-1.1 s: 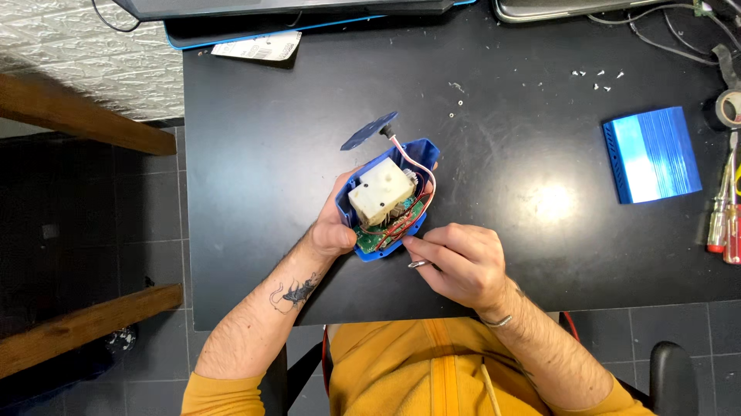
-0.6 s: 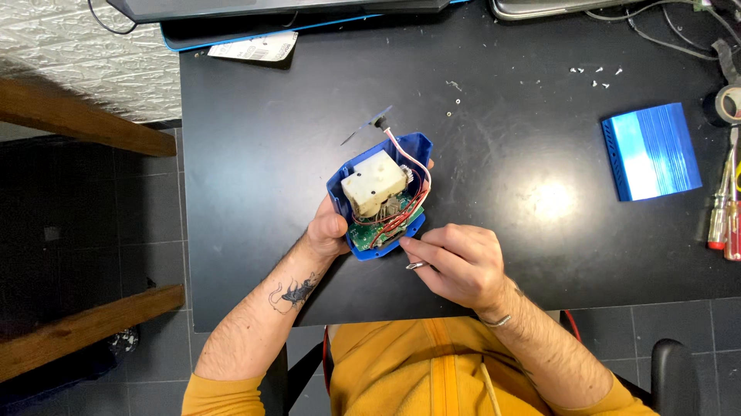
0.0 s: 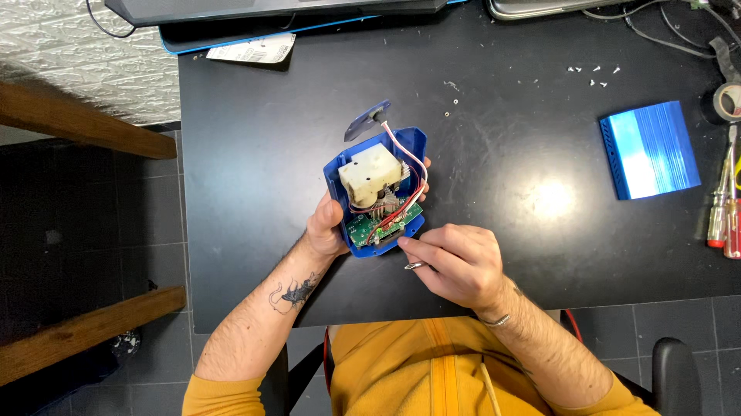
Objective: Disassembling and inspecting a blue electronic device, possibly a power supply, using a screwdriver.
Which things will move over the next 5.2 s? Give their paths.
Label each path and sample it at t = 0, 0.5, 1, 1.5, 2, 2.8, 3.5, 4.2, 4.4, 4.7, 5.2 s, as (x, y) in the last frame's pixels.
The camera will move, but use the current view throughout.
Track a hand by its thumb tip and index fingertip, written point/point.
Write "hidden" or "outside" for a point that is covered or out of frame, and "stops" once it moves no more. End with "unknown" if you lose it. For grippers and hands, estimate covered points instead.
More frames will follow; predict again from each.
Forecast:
open blue electronic device: (376, 193) (375, 185) (375, 176) (375, 170) (370, 170) (361, 170) (358, 170) (368, 193) (368, 193) (367, 190) (359, 164)
left hand: (339, 208)/(396, 148) (331, 172)/(397, 139) (325, 155)/(398, 133) (320, 153)/(393, 128) (322, 159)/(386, 129) (315, 178)/(380, 130) (302, 169)/(383, 138) (304, 173)/(394, 142) (307, 174)/(395, 143) (310, 174)/(394, 142) (299, 145)/(383, 131)
right hand: (411, 240)/(403, 244) (411, 239)/(402, 240) (408, 241)/(400, 231) (407, 239)/(405, 218) (408, 238)/(410, 208) (411, 237)/(411, 208) (409, 239)/(409, 219) (409, 246)/(411, 253) (409, 246)/(411, 254) (408, 244)/(410, 251) (406, 236)/(405, 240)

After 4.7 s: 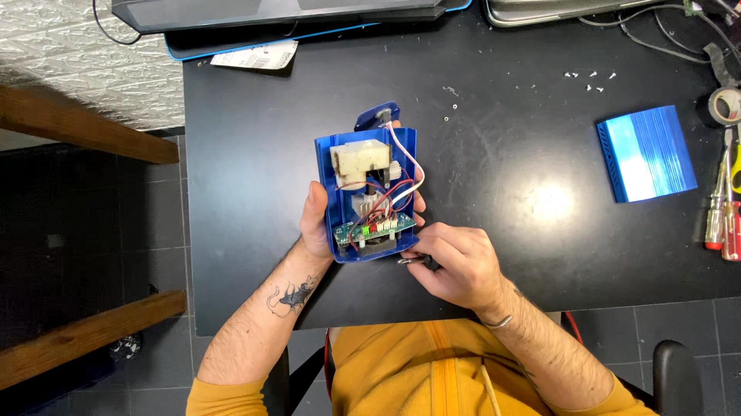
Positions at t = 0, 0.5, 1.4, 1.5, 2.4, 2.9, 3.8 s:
open blue electronic device: (368, 193) (361, 167) (355, 164) (352, 161) (343, 163) (352, 165) (363, 170)
stubby red and black screwdriver: (426, 260) (428, 254) (445, 232) (442, 231) (418, 237) (562, 195) (597, 201)
left hand: (312, 177)/(395, 146) (302, 149)/(383, 135) (296, 147)/(379, 133) (290, 144)/(377, 133) (285, 179)/(362, 123) (299, 182)/(372, 137) (324, 185)/(367, 122)
right hand: (409, 246)/(411, 253) (407, 239)/(406, 242) (438, 234)/(437, 220) (435, 231)/(436, 219) (409, 236)/(406, 227) (545, 198)/(562, 186) (576, 200)/(612, 192)

